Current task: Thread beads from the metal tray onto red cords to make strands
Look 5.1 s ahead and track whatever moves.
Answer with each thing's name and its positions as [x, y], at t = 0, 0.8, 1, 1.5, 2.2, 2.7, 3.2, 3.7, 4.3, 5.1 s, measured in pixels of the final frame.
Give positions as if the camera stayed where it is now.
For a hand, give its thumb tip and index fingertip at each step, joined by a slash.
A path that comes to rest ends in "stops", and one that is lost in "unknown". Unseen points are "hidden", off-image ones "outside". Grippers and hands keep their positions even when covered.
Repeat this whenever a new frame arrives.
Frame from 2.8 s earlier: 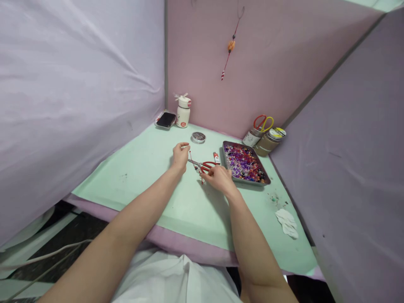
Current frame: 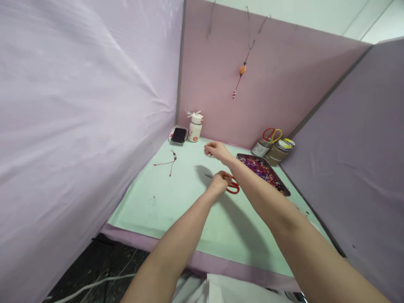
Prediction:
left hand: [233, 180]/[233, 176] [220, 172]/[222, 173] [218, 173]/[220, 174] [227, 175]/[230, 176] [220, 135]/[218, 136] [217, 143]/[214, 143] [215, 141]/[212, 140] [209, 132]/[204, 130] [210, 134]/[205, 132] [207, 137]/[206, 136]
right hand: [205, 148]/[206, 149] [242, 145]/[241, 146] [235, 150]/[234, 150] [230, 158]/[226, 157] [230, 161]/[228, 160] [235, 159]/[233, 155] [237, 156]/[236, 146] [238, 154]/[237, 142] [239, 155]/[237, 142] [233, 166]/[232, 163]

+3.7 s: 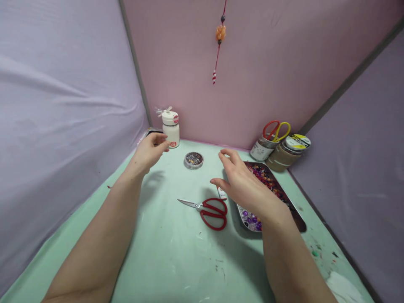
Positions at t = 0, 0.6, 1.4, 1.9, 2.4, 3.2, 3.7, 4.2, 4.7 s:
left hand: [172, 143]/[169, 138] [175, 144]/[171, 140] [173, 149]/[174, 146] [180, 152]/[179, 150] [191, 171]/[187, 168] [192, 178]/[193, 182] [193, 158]/[191, 162] [186, 150]/[185, 153] [183, 150]/[183, 153]
right hand: [214, 179]/[214, 157] [215, 182]/[214, 157] [202, 204]/[204, 195] [176, 228]/[180, 210] [178, 223]/[180, 209] [186, 206]/[184, 188] [211, 168]/[206, 158] [216, 166]/[214, 165] [209, 163]/[210, 164]

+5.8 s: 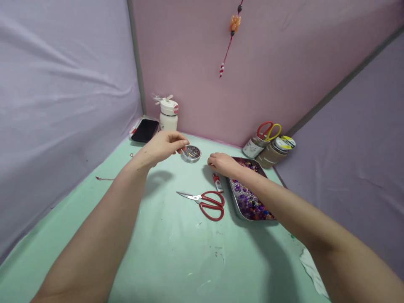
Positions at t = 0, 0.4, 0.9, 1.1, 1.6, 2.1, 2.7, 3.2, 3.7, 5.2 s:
left hand: [189, 143]/[188, 147] [189, 143]/[189, 146] [187, 142]/[188, 145] [188, 145]/[190, 148] [175, 147]/[179, 148] [175, 157]/[182, 154] [181, 160]/[179, 167] [181, 157]/[179, 157] [181, 158]/[180, 157] [174, 149]/[176, 149]
right hand: [210, 165]/[210, 166] [195, 167]/[193, 167] [193, 167]/[191, 170] [191, 170]/[188, 172] [187, 169]/[183, 168] [188, 166]/[184, 165] [187, 167]/[183, 166] [186, 168]/[181, 167] [186, 168]/[181, 167] [178, 144]/[175, 146]

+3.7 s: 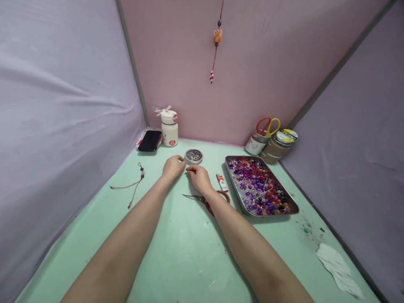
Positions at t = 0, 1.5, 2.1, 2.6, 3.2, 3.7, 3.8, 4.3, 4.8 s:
left hand: [184, 162]/[184, 161] [178, 154]/[179, 155] [179, 160]/[182, 161] [194, 166]/[198, 154] [195, 171]/[195, 165] [183, 172]/[181, 155] [182, 174]/[183, 162] [199, 189]/[200, 188] [195, 188]/[196, 189]
right hand: [190, 171]/[185, 170] [180, 149]/[178, 151] [210, 136]/[209, 138] [236, 145]/[236, 147] [249, 173]/[248, 174] [226, 201]/[223, 205] [224, 203]/[221, 208] [200, 221]/[197, 226] [197, 193]/[195, 198]

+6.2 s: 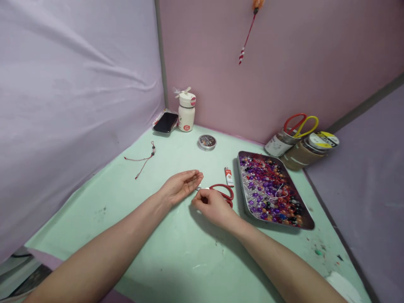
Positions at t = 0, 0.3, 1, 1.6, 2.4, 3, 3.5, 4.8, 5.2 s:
red-handled scissors: [219, 192] [219, 192] [219, 192] [219, 192] [219, 192] [219, 192] [214, 195] [214, 181] [215, 188]
left hand: [195, 173]/[197, 171] [195, 173]/[197, 172] [202, 178]/[203, 180] [201, 176]/[202, 178] [197, 170]/[198, 173] [193, 169]/[194, 170] [186, 163]/[186, 164] [192, 169]/[192, 171] [188, 164]/[189, 166]
right hand: [197, 202]/[197, 207] [198, 203]/[197, 209] [210, 177]/[208, 180] [199, 164]/[200, 167] [204, 161]/[204, 164] [214, 175]/[213, 172] [219, 196]/[221, 196] [204, 178]/[212, 187] [213, 190]/[221, 192]

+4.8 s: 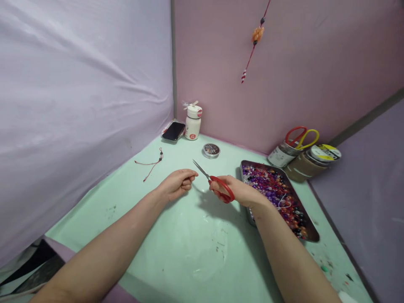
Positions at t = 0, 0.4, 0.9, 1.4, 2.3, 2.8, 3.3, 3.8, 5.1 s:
red-handled scissors: [217, 184] [218, 193] [214, 209] stops
left hand: [197, 174]/[197, 176] [194, 169]/[194, 171] [201, 175]/[202, 177] [206, 180]/[209, 184] [211, 190]/[210, 201] [213, 188]/[210, 191] [210, 190]/[204, 195] [212, 192]/[208, 192] [228, 195]/[222, 196]
right hand: [208, 182]/[215, 192] [216, 195]/[224, 198] [214, 195]/[217, 194] [218, 182]/[222, 184] [210, 183]/[206, 185] [217, 185]/[215, 189] [222, 210]/[217, 202] [217, 188]/[213, 189] [262, 186]/[257, 186]

